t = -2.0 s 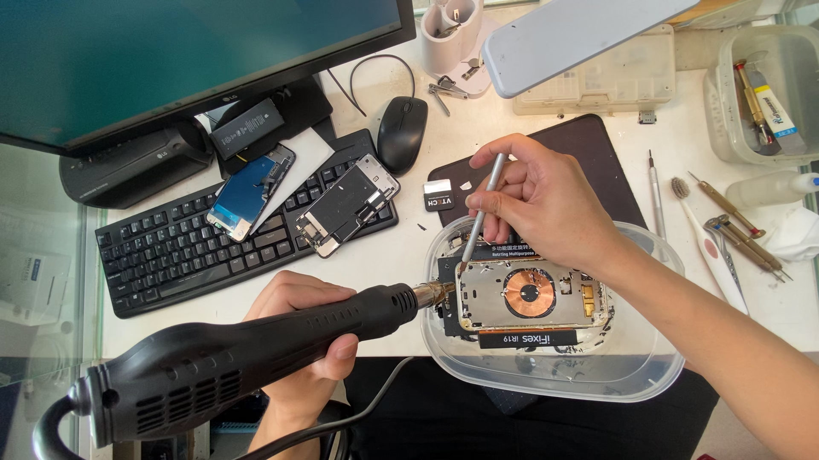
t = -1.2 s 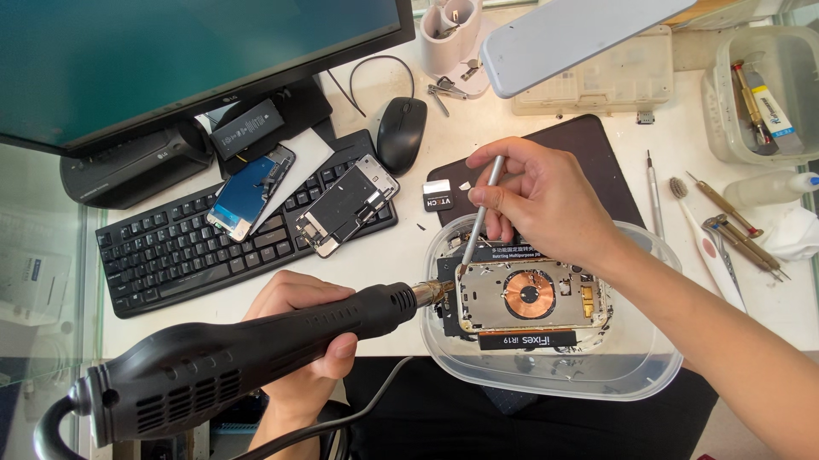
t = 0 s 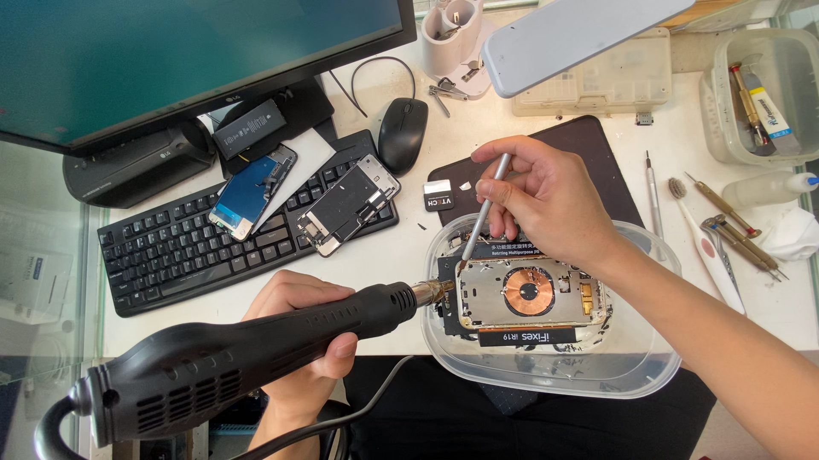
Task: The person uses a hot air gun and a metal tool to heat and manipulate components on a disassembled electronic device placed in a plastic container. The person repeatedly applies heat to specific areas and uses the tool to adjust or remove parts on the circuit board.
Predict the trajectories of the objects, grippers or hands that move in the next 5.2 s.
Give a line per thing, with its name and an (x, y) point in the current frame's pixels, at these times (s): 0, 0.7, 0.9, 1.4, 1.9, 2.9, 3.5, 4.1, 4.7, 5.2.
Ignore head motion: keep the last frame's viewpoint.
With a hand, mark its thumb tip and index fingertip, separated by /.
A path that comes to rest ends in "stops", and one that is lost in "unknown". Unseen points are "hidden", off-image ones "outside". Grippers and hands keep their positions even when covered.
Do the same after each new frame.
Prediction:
silver metal scraping knife: (484, 211) (484, 210) (483, 211) (483, 213) (484, 210) (486, 213) (485, 216) (491, 218) stops
right hand: (482, 188)/(475, 163) (483, 186)/(473, 164) (483, 186)/(473, 164) (483, 187)/(473, 166) (484, 186)/(476, 161) (487, 188)/(477, 165) (483, 192)/(475, 172) (487, 195)/(493, 188) (495, 210)/(495, 194) (492, 202)/(489, 190)

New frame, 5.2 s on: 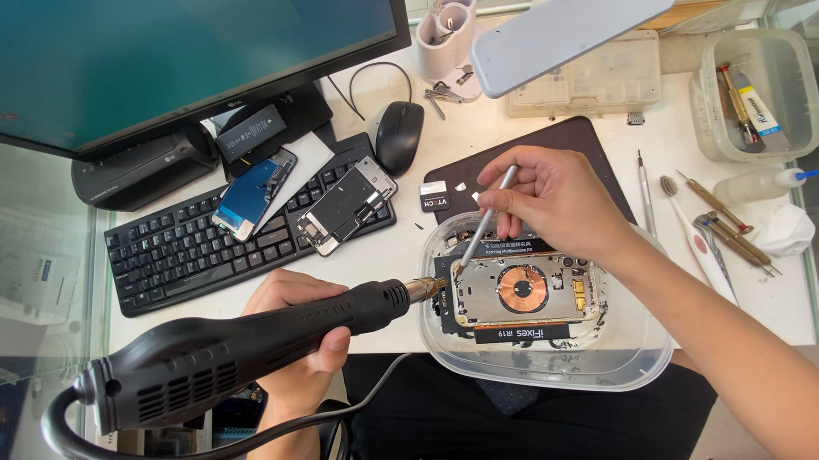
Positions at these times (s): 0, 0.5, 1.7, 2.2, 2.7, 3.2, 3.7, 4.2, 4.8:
black hot air gun: (255, 342) (257, 344) (256, 346) (262, 351) (273, 360) (271, 360) (269, 355) stops
silver metal scraping knife: (488, 218) (498, 235) (533, 257) (467, 210) (466, 206) (463, 209) (464, 211) (462, 217) (463, 217)
left hand: (356, 323)/(332, 298) (358, 324)/(331, 299) (358, 323)/(333, 296) (365, 335)/(340, 302) (372, 344)/(348, 306) (374, 341)/(347, 305) (377, 337)/(349, 308) (381, 335)/(351, 302) (372, 330)/(347, 303)
right hand: (485, 201)/(482, 189) (502, 224)/(506, 221) (548, 262)/(538, 234) (462, 191)/(455, 161) (460, 190)/(453, 163) (456, 195)/(451, 168) (452, 200)/(452, 163) (450, 204)/(446, 169) (457, 198)/(449, 171)

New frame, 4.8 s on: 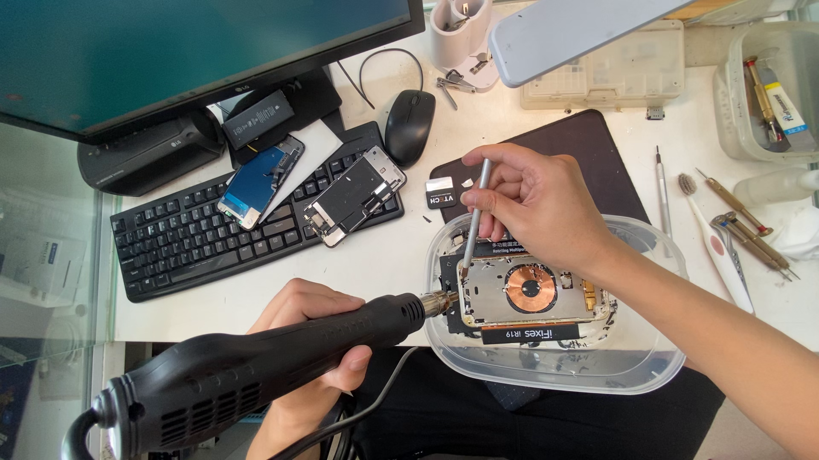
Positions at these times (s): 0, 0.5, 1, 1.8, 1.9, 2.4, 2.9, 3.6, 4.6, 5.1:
right hand: (470, 198)/(461, 169) (468, 195)/(461, 166) (466, 198)/(464, 174) (465, 204)/(458, 180) (467, 203)/(460, 177) (467, 202)/(460, 179) (467, 199)/(463, 174) (473, 207)/(479, 184) (475, 202)/(480, 191) (476, 204)/(481, 195)

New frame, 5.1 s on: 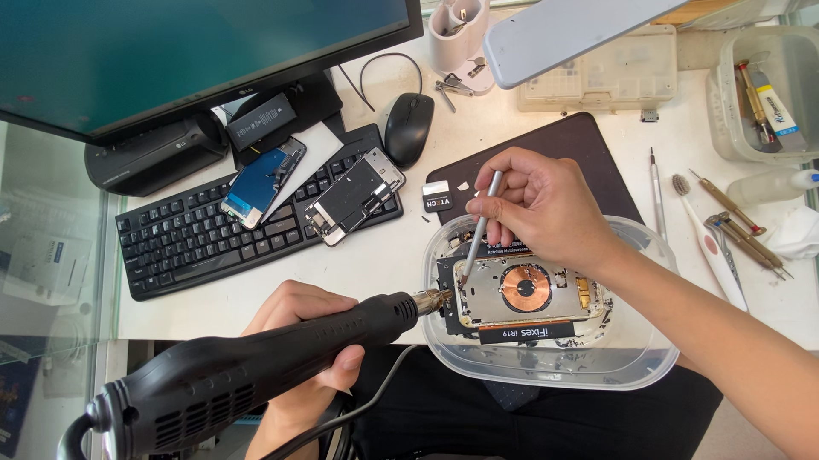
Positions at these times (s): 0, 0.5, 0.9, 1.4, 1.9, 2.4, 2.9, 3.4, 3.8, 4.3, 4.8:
silver metal scraping knife: (481, 226) (480, 233) (495, 238) (520, 267) (513, 281) (511, 287) (515, 286) (513, 292) (521, 288) stops
right hand: (473, 205)/(478, 196) (472, 216)/(483, 203) (490, 220)/(507, 212) (533, 259)/(536, 255) (528, 274)/(530, 266) (530, 288)/(529, 279) (528, 283)/(525, 277) (525, 296)/(524, 283) (532, 289)/(527, 278) stops

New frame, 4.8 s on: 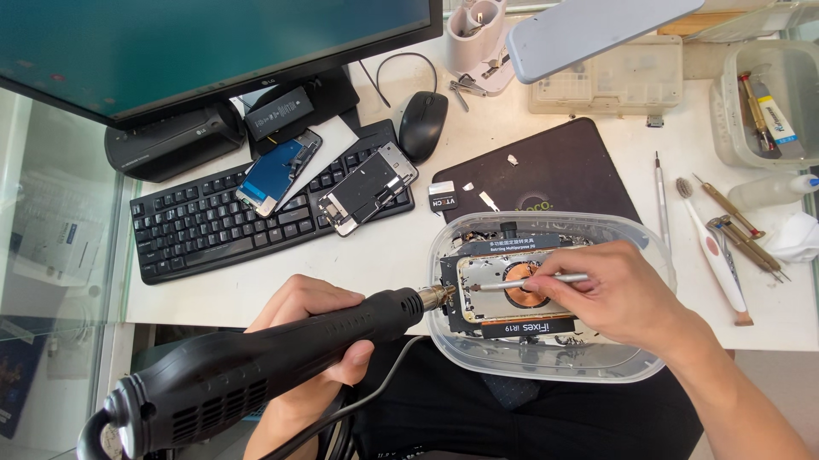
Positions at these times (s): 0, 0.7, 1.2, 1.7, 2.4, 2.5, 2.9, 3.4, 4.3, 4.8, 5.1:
silver metal scraping knife: (527, 282) (528, 297) (524, 309) (529, 310) (533, 312) (531, 311) (531, 315) (524, 321) (526, 305) stops
right hand: (537, 282)/(531, 277) (528, 300)/(531, 291) (521, 309)/(527, 302) (537, 314)/(533, 306) (542, 317)/(539, 310) (540, 317)/(537, 306) (538, 324)/(534, 312) (529, 339)/(535, 317) (539, 311)/(535, 298) (527, 327)/(531, 309) (534, 326)/(531, 311)

